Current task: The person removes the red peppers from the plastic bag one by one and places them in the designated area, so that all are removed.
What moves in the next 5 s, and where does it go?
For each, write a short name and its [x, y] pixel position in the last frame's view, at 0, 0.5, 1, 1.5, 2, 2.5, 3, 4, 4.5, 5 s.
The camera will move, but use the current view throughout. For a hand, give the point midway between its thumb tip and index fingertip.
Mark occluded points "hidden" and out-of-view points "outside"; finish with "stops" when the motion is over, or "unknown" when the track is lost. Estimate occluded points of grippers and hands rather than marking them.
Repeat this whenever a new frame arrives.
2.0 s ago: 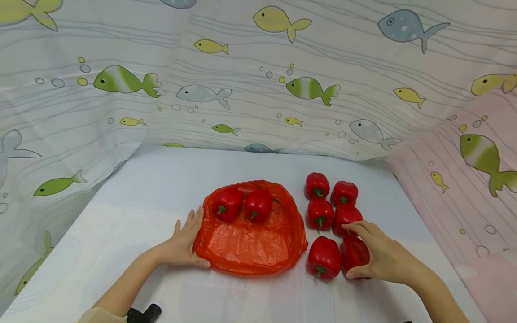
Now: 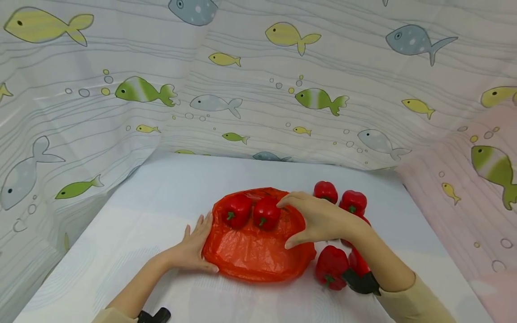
red bell pepper: [267, 213] [267, 213] [267, 213] [267, 213] [265, 213] [264, 215] [263, 211] [283, 208] [298, 207] [312, 206]
right hand: [276, 228] [267, 220] [259, 209] [252, 202] [253, 208] [252, 214] [250, 212] [270, 209] [285, 208] [299, 207]

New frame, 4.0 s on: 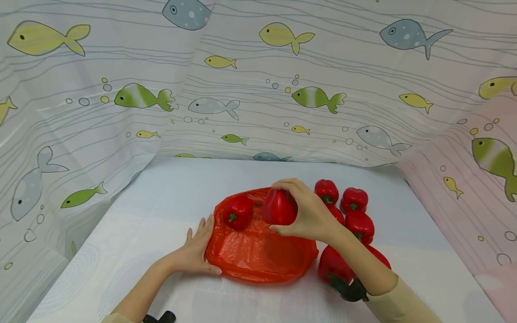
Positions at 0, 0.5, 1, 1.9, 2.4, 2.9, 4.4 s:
red bell pepper: [279, 207] [295, 206] [309, 205] [330, 202] [353, 201] [374, 198] [385, 220]
right hand: [268, 209] [282, 207] [297, 205] [316, 205] [340, 204] [362, 200] [371, 218]

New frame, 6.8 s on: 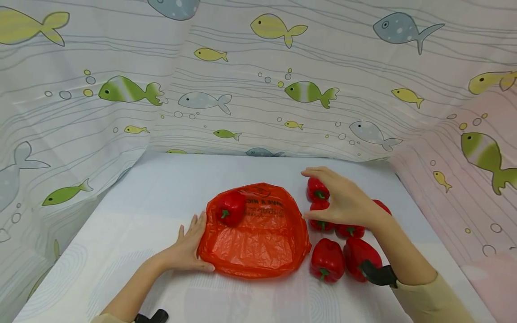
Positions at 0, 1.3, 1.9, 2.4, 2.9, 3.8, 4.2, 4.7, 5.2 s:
red bell pepper: [232, 208] [232, 208] [232, 208] [232, 208] [230, 208] [229, 205] [226, 197] [234, 193] [256, 193]
right hand: [299, 197] [242, 204] [229, 202] [224, 202] [221, 203] [217, 204] [214, 197] [220, 194] [245, 193]

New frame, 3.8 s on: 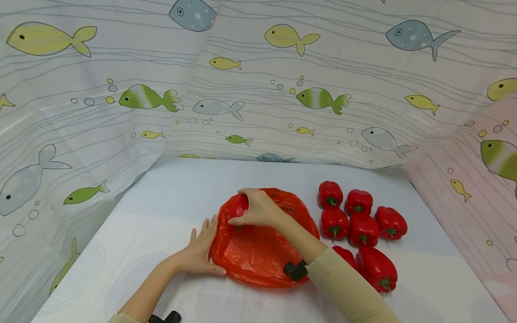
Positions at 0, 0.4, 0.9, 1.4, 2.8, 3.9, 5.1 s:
red bell pepper: [240, 209] [237, 201] [246, 196] [267, 197] [349, 204] [388, 213] [399, 255]
right hand: [228, 207] [226, 200] [232, 197] [256, 197] [339, 203] [380, 212] [389, 260]

